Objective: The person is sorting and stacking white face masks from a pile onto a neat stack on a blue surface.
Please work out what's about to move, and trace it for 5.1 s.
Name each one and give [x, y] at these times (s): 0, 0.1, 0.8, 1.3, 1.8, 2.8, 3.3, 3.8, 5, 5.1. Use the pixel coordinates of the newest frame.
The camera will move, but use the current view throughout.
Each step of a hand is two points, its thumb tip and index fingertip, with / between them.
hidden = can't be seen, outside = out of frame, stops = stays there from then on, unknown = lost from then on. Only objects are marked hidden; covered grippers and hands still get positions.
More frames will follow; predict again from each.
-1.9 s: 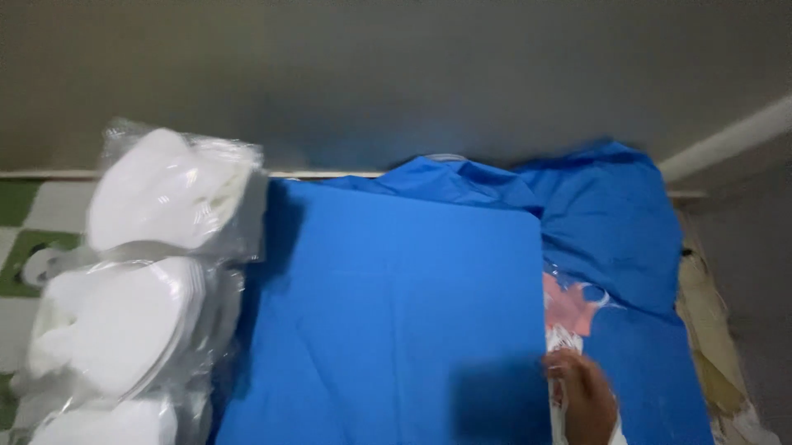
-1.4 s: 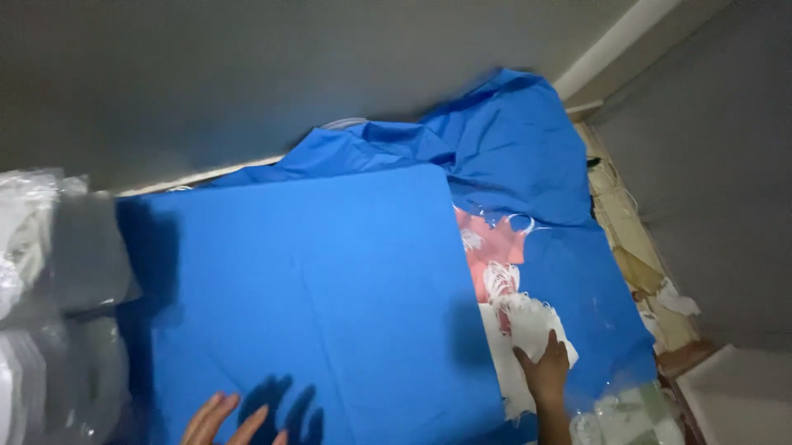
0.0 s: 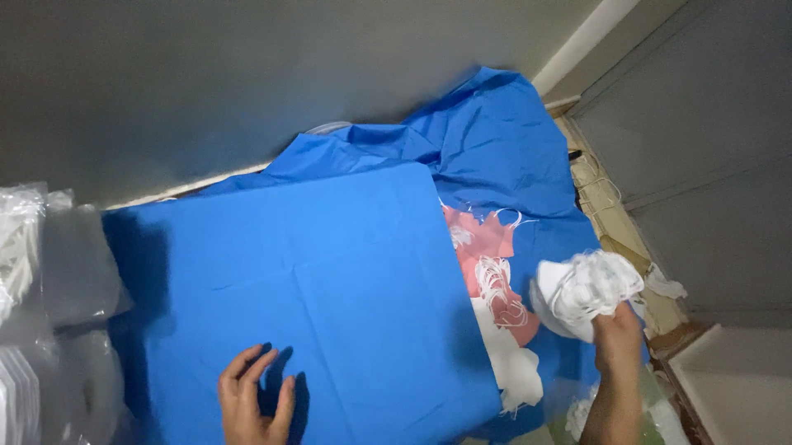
fanned bunch of white masks: [584, 294] [561, 287] [391, 227] [400, 214] stops
large loose bunch of white masks: [512, 366] [512, 366] hidden hidden [515, 354] [501, 331] [501, 337] [485, 302] [558, 324] [587, 309]
left hand: [294, 383]/[275, 355] [299, 374]/[279, 345] [305, 271]/[290, 243] [310, 269]/[298, 243] [304, 258]/[295, 236] [313, 259]/[302, 235] [313, 259]/[305, 237] [312, 256]/[307, 237] [316, 256]/[314, 238] [317, 255]/[315, 238]
right hand: [596, 318]/[596, 302] [587, 308]/[585, 292] [428, 238]/[466, 204] [493, 345]/[515, 319] [485, 394]/[491, 368] [488, 351]/[523, 319] [494, 357]/[508, 338] [472, 320]/[475, 309] [571, 337]/[576, 316] [598, 328]/[612, 316]

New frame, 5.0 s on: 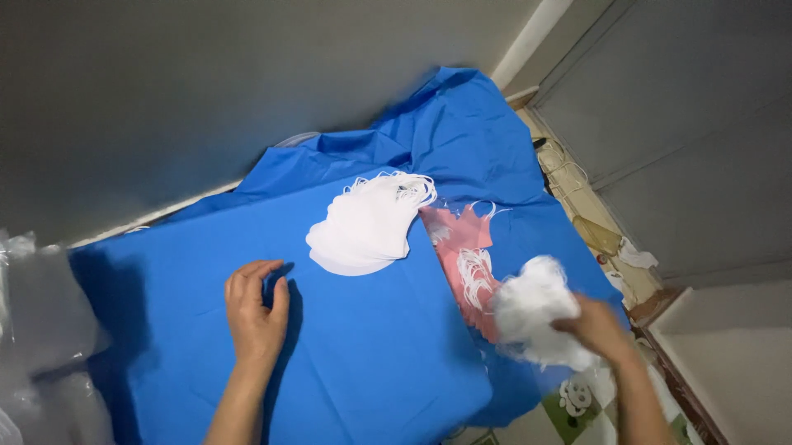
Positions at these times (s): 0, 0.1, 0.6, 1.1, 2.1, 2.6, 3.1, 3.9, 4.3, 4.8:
large loose bunch of white masks: [538, 315] [562, 298] [399, 250] [366, 231] [366, 239] stops
small bunch of white masks: hidden hidden hidden hidden [445, 307] [469, 315] [525, 264] [414, 250] hidden hidden
white face mask: hidden hidden hidden hidden hidden hidden hidden hidden [343, 329] [264, 328]
left hand: [284, 281]/[279, 264] [284, 280]/[280, 264] [283, 284]/[278, 266] [279, 283]/[272, 265] [271, 286]/[266, 267] [273, 287]/[268, 268] [279, 288]/[274, 269] [279, 289]/[273, 270] [322, 344]/[302, 291] [221, 323]/[237, 295]
right hand: [553, 325]/[557, 304] [576, 315]/[589, 301] [440, 245]/[429, 202] [412, 227]/[437, 183] [460, 313]/[468, 304] [476, 321]/[481, 330] [558, 285]/[538, 271] [445, 264]/[451, 231] [343, 334]/[348, 283] [296, 340]/[298, 300]

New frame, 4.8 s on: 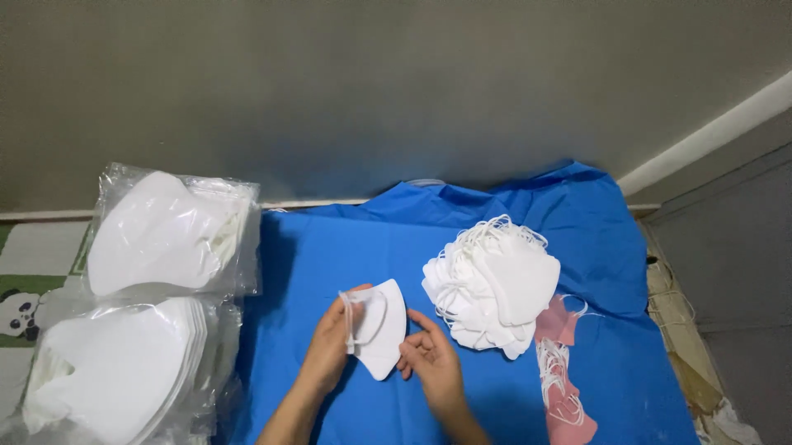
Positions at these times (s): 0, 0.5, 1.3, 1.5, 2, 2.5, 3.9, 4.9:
white face mask: [377, 328] [376, 305] [371, 304] [375, 304] [375, 304] [375, 304] hidden hidden
white face mask: [522, 282] [522, 282] [522, 282] [522, 282] [521, 285] [522, 305] [370, 304] [378, 306]
left hand: [357, 309]/[369, 292] [346, 302]/[329, 268] [323, 298]/[323, 275] [326, 298]/[324, 276] [329, 299]/[327, 279] [344, 302]/[322, 267] [319, 297]/[321, 271] [323, 292]/[318, 273]
right hand: [404, 348]/[411, 315] [407, 323]/[403, 303] [405, 335]/[406, 305] [508, 326]/[517, 310] [528, 301]/[557, 288] [544, 318]/[575, 301] [399, 299]/[405, 279] [516, 294]/[553, 267]

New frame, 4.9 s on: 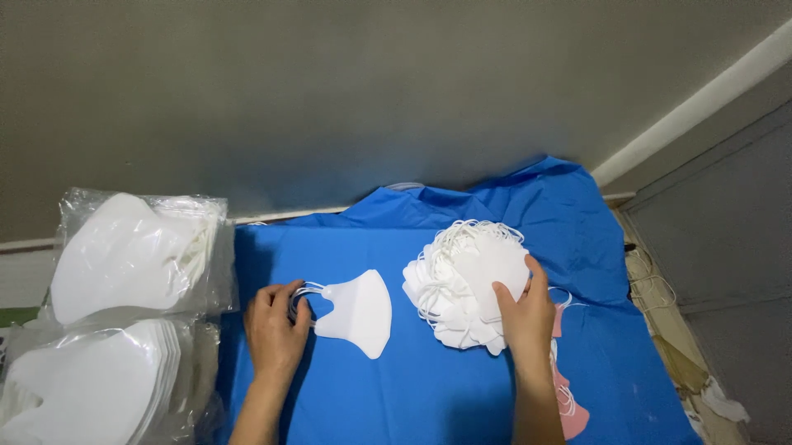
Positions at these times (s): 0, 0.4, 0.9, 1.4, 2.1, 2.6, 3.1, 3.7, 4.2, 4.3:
white face mask: [495, 274] [425, 319] [362, 315] [352, 315] [357, 315] [357, 315] [357, 315] hidden hidden hidden
white face mask: hidden hidden [495, 276] [495, 276] [495, 276] [497, 281] [500, 280] [375, 315] [355, 314] [353, 314]
left hand: [304, 304]/[298, 286] [347, 328]/[321, 268] [299, 305]/[301, 287] [297, 308]/[293, 284] [308, 307]/[305, 281] [321, 308]/[305, 281] [313, 309]/[305, 280] [326, 319]/[326, 290] [311, 308]/[296, 283] [309, 308]/[296, 282]
right hand: [497, 288]/[531, 258] [441, 341]/[435, 318] [384, 322]/[385, 291] [376, 318]/[380, 289] [482, 309]/[493, 286] [499, 298]/[534, 277] [506, 295]/[537, 267] [401, 328]/[412, 292] [374, 322]/[381, 290] [372, 321]/[380, 292]

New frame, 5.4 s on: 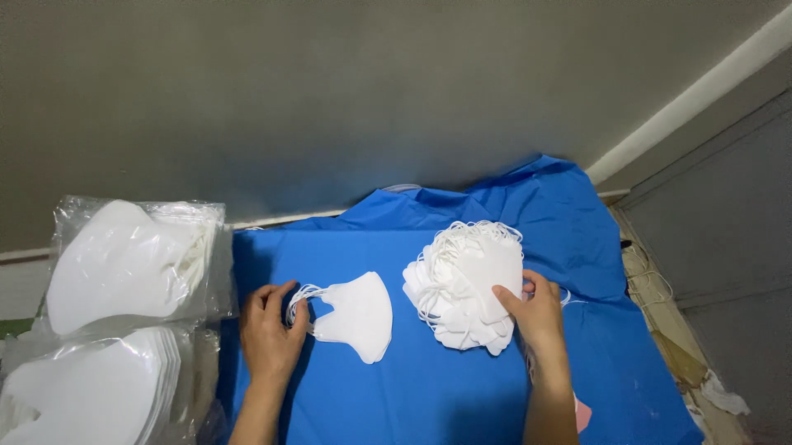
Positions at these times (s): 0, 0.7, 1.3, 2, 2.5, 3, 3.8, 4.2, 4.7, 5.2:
white face mask: [491, 279] [430, 329] [349, 321] [346, 319] [351, 316] [351, 316] [351, 316] [351, 316] hidden hidden
white face mask: hidden hidden [494, 282] [494, 282] [494, 282] [495, 286] [515, 278] [391, 357] [353, 321] [350, 322]
left hand: [304, 304]/[291, 286] [315, 325]/[306, 271] [272, 311]/[295, 281] [300, 307]/[299, 288] [307, 309]/[297, 288] [306, 309]/[297, 290] [312, 308]/[297, 286] [353, 378]/[339, 294] [293, 311]/[294, 293] [311, 318]/[306, 288]
right hand: [496, 291]/[524, 277] [465, 325]/[462, 308] [382, 313]/[383, 285] [377, 315]/[378, 297] [503, 296]/[516, 287] [515, 292]/[529, 285] [555, 295]/[563, 287] [430, 332]/[426, 318] [384, 312]/[382, 288] [378, 322]/[374, 291]

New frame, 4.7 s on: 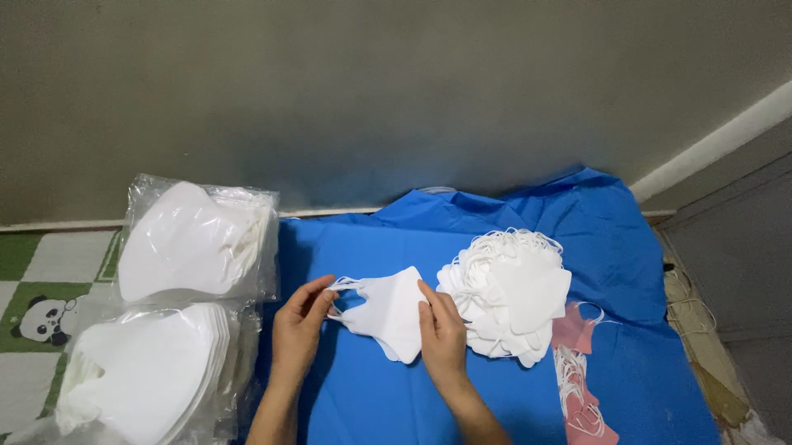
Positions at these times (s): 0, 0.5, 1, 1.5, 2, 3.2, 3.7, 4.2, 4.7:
white face mask: [535, 289] [535, 289] [535, 289] [534, 289] [542, 292] [384, 317] stops
left hand: [331, 296]/[333, 280] [346, 305]/[344, 276] [341, 294]/[340, 280] [346, 297]/[337, 275] [346, 297]/[336, 275] [336, 296]/[333, 282] stops
right hand: [419, 306]/[419, 283] [411, 317]/[410, 286] [416, 319]/[420, 292] [543, 301]/[575, 291] [550, 306]/[582, 282] [410, 322]/[411, 295] [412, 320]/[412, 296] [492, 312]/[500, 274] [480, 287]/[495, 275]

